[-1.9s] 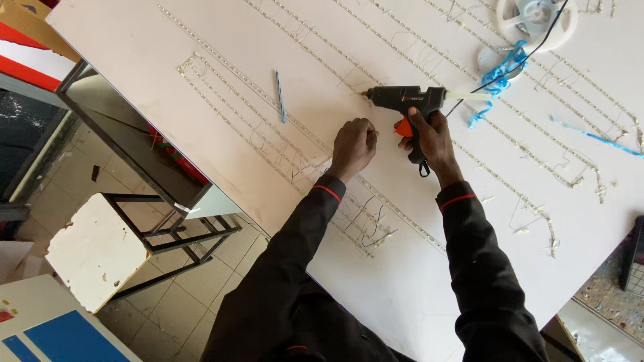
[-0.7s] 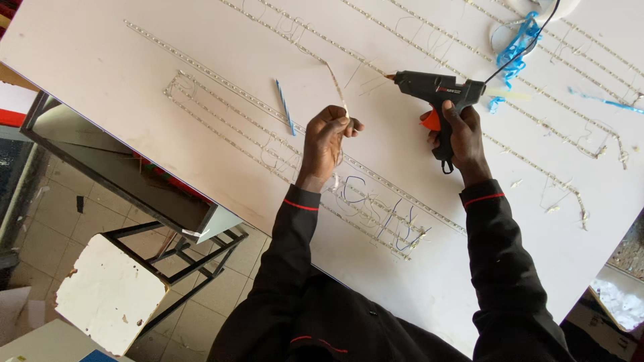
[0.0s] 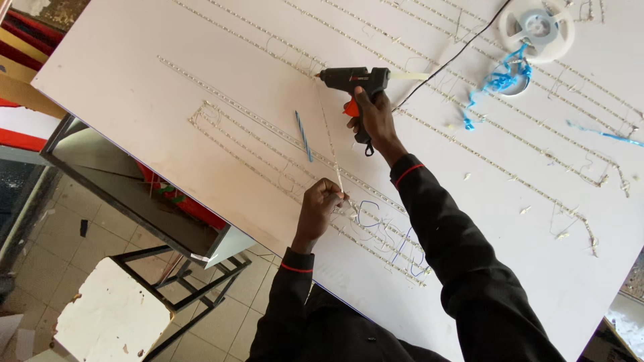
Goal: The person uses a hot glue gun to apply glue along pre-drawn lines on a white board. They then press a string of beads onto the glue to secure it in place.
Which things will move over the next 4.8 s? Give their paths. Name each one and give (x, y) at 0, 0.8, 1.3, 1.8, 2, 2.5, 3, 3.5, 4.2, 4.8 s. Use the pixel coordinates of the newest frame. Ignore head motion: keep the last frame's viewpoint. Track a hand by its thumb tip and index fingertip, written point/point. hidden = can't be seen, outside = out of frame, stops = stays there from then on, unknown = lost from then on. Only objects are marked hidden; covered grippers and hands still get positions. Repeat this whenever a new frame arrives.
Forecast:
black hot glue gun: (360, 81) (358, 86) (359, 87) (354, 88) (355, 88) (363, 86) (374, 89) (371, 86) (379, 99) (379, 99)
blue pen: (304, 136) (304, 136) (304, 136) (304, 136) (304, 136) (304, 136) (304, 136) (304, 136) (306, 136) (309, 72)
long white beaded LED strip: (340, 181) (323, 183) (308, 187) (278, 193) (277, 186) (265, 186) (259, 184) (260, 185) (259, 171) (260, 168)
left hand: (342, 194)/(341, 195) (322, 197)/(320, 200) (305, 204)/(303, 206) (252, 190)/(248, 209) (248, 168)/(242, 178) (243, 140)/(241, 152) (248, 108)/(245, 107) (244, 108)/(245, 110) (244, 76)/(246, 79) (238, 67)/(239, 71)
right hand: (359, 85)/(357, 92) (351, 92)/(355, 98) (351, 91)/(355, 98) (350, 94)/(352, 98) (351, 94)/(353, 98) (355, 89)/(358, 100) (366, 92)/(366, 103) (350, 84)/(354, 103) (310, 130)/(305, 110) (295, 60)/(291, 69)

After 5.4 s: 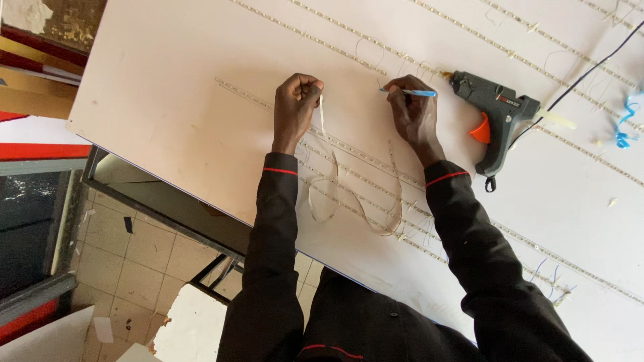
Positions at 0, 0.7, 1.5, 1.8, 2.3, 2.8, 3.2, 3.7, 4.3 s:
black hot glue gun: (500, 106) (500, 106) (500, 106) (500, 106) (499, 104) (550, 101) (592, 101) (544, 108) (529, 91)
blue pen: (411, 92) (413, 86) (425, 83) (451, 32) outside stops
left hand: (320, 84)/(321, 85) (320, 83)/(322, 86) (319, 87)/(320, 88) (315, 82)/(316, 83) (346, 92)/(350, 106) (344, 105)/(339, 103) (375, 75)/(384, 75) (367, 73)/(375, 74) (364, 59)/(369, 61)
right hand: (392, 85)/(384, 89) (396, 80)/(388, 83) (411, 77)/(399, 80) (467, 39)/(456, 30) (476, 145)/(517, 125) (529, 150)/(555, 130) (539, 143)/(561, 127) (509, 149)/(528, 128) (514, 141)/(529, 126)

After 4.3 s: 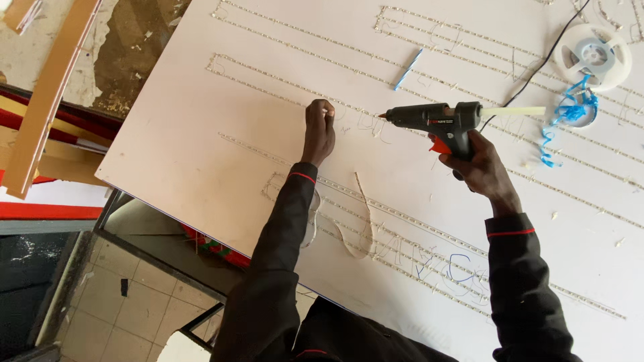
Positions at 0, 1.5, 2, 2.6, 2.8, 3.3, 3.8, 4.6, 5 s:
black hot glue gun: (443, 122) (333, 91) (331, 92) (330, 91) (337, 94) (348, 96) (345, 95) (348, 95) (365, 110)
short white beaded LED strip: (274, 96) (263, 91) (262, 92) (262, 92) (263, 92) (263, 93) (199, 128) (238, 119) (239, 118)
left hand: (329, 112)/(332, 113) (297, 138)/(299, 131) (294, 140)/(294, 131) (292, 140)/(290, 131) (291, 141)/(290, 132) (252, 141)/(244, 137) (179, 158)/(174, 158) (282, 162)/(281, 161) (289, 168)/(286, 168)
right hand: (439, 157)/(448, 146) (324, 107)/(325, 101) (324, 113)/(325, 104) (323, 115)/(326, 105) (329, 117)/(332, 109) (337, 111)/(340, 108) (336, 111)/(339, 109) (337, 111)/(341, 109) (355, 126)/(359, 125)

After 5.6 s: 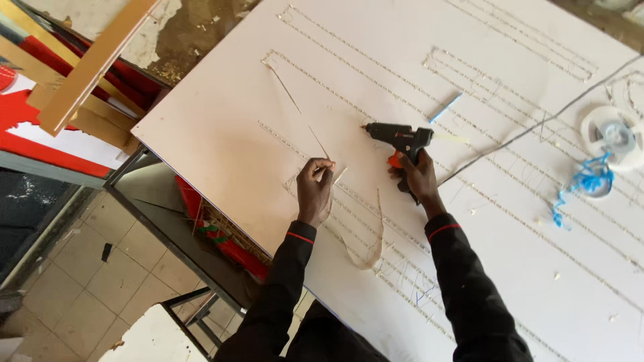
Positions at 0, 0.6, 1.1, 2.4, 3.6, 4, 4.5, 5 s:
black hot glue gun: (406, 140) (386, 121) (318, 61) (310, 59) (346, 47) stops
short white beaded LED strip: (300, 111) (303, 112) (314, 120) (312, 117) (300, 120) (301, 117) (299, 126) (300, 123)
left hand: (331, 167)/(332, 167) (308, 125)/(314, 116) (281, 79)/(268, 70) (279, 78)/(264, 59) (269, 80)/(272, 72) (267, 80)/(271, 71) (265, 74)/(271, 72) (266, 71)/(269, 67)
right hand: (397, 152)/(401, 155) (382, 131)/(383, 134) (316, 68)/(319, 73) (308, 73)/(315, 73) (285, 83)/(287, 85) (272, 65)/(273, 71) (279, 76)/(280, 77) (274, 74)/(273, 73)

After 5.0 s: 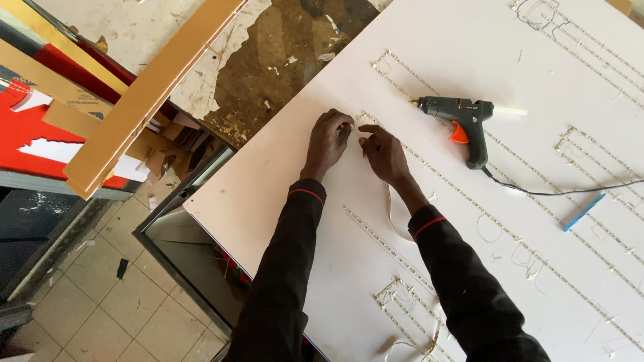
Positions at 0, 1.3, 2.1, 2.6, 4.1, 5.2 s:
short white beaded LED strip: (388, 199) (390, 205) (390, 202) (391, 204) (405, 176) (417, 188)
right hand: (362, 137)/(359, 132) (368, 141)/(363, 134) (367, 140)/(359, 138) (368, 141)/(360, 139) (418, 184)/(412, 190) (487, 247)/(507, 266)

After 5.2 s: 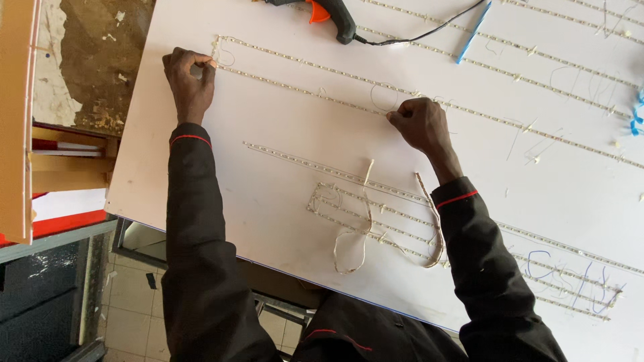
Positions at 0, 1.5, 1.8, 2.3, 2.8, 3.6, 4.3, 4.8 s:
short white beaded LED strip: (302, 90) (303, 91) (302, 91) (303, 91) (299, 90) (302, 101) (286, 95) (286, 88)
left hand: (207, 65)/(212, 64) (208, 65)/(210, 63) (206, 63)/(210, 61) (208, 65)/(211, 62) (209, 67)/(211, 63) (209, 69)/(211, 62) (208, 68)/(202, 56) (206, 68)/(209, 63)
right hand: (393, 116)/(414, 125) (397, 118)/(413, 122) (396, 119)/(409, 124) (392, 117)/(409, 125) (389, 116)/(412, 125) (346, 120)/(312, 98) (310, 100)/(275, 91) (312, 91)/(276, 83)

